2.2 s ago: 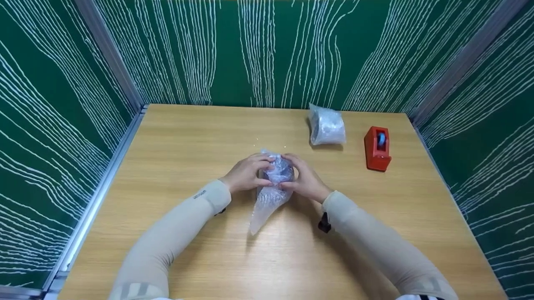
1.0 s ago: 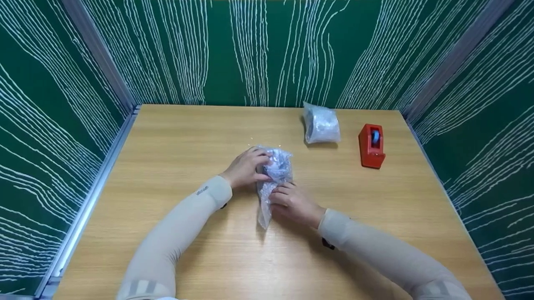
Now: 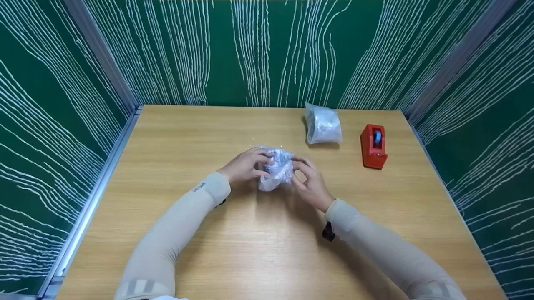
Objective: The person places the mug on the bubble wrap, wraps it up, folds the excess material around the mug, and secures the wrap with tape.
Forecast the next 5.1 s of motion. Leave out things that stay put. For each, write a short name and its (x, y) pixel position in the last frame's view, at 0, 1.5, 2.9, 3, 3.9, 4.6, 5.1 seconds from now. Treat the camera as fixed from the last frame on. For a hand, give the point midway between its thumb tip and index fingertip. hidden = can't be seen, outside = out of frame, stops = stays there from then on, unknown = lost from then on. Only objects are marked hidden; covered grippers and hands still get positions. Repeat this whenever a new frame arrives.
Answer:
left hand: (283, 168) (284, 164) (285, 157) (286, 158) (294, 165) stops
right hand: (300, 171) (299, 150) (296, 150) (297, 151) (299, 156) (321, 155) (341, 149)

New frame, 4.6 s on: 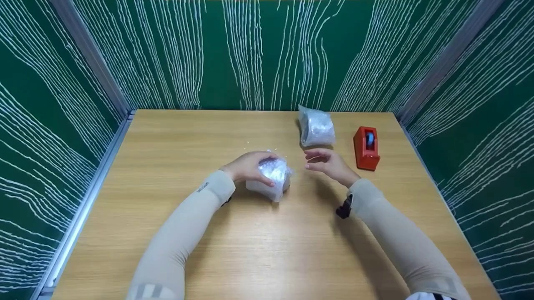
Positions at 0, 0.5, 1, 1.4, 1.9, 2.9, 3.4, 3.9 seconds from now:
right hand: (315, 157) (335, 151) (354, 148) (367, 144) (378, 147) stops

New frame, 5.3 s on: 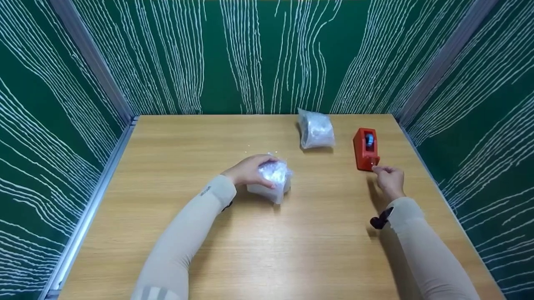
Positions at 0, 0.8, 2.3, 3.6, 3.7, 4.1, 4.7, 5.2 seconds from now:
strip of clear tape: (373, 164) (374, 166) (373, 161) (353, 155) (348, 155) (335, 153) (315, 157) (299, 163)
right hand: (385, 165) (386, 166) (382, 160) (359, 152) (356, 151) (343, 148) (324, 152) (308, 158)

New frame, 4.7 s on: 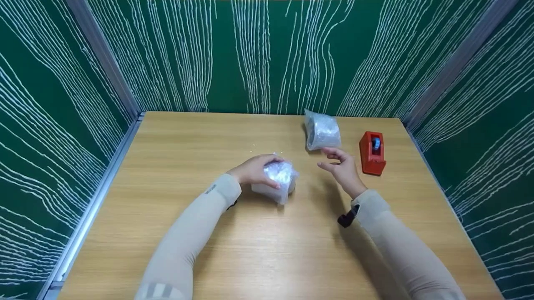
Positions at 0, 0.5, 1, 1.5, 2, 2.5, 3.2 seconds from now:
strip of clear tape: (321, 158) (305, 164) (290, 168) (288, 171) hidden hidden hidden
right hand: (331, 154) (314, 159) (300, 164) (297, 168) (304, 170) (307, 170) (303, 173)

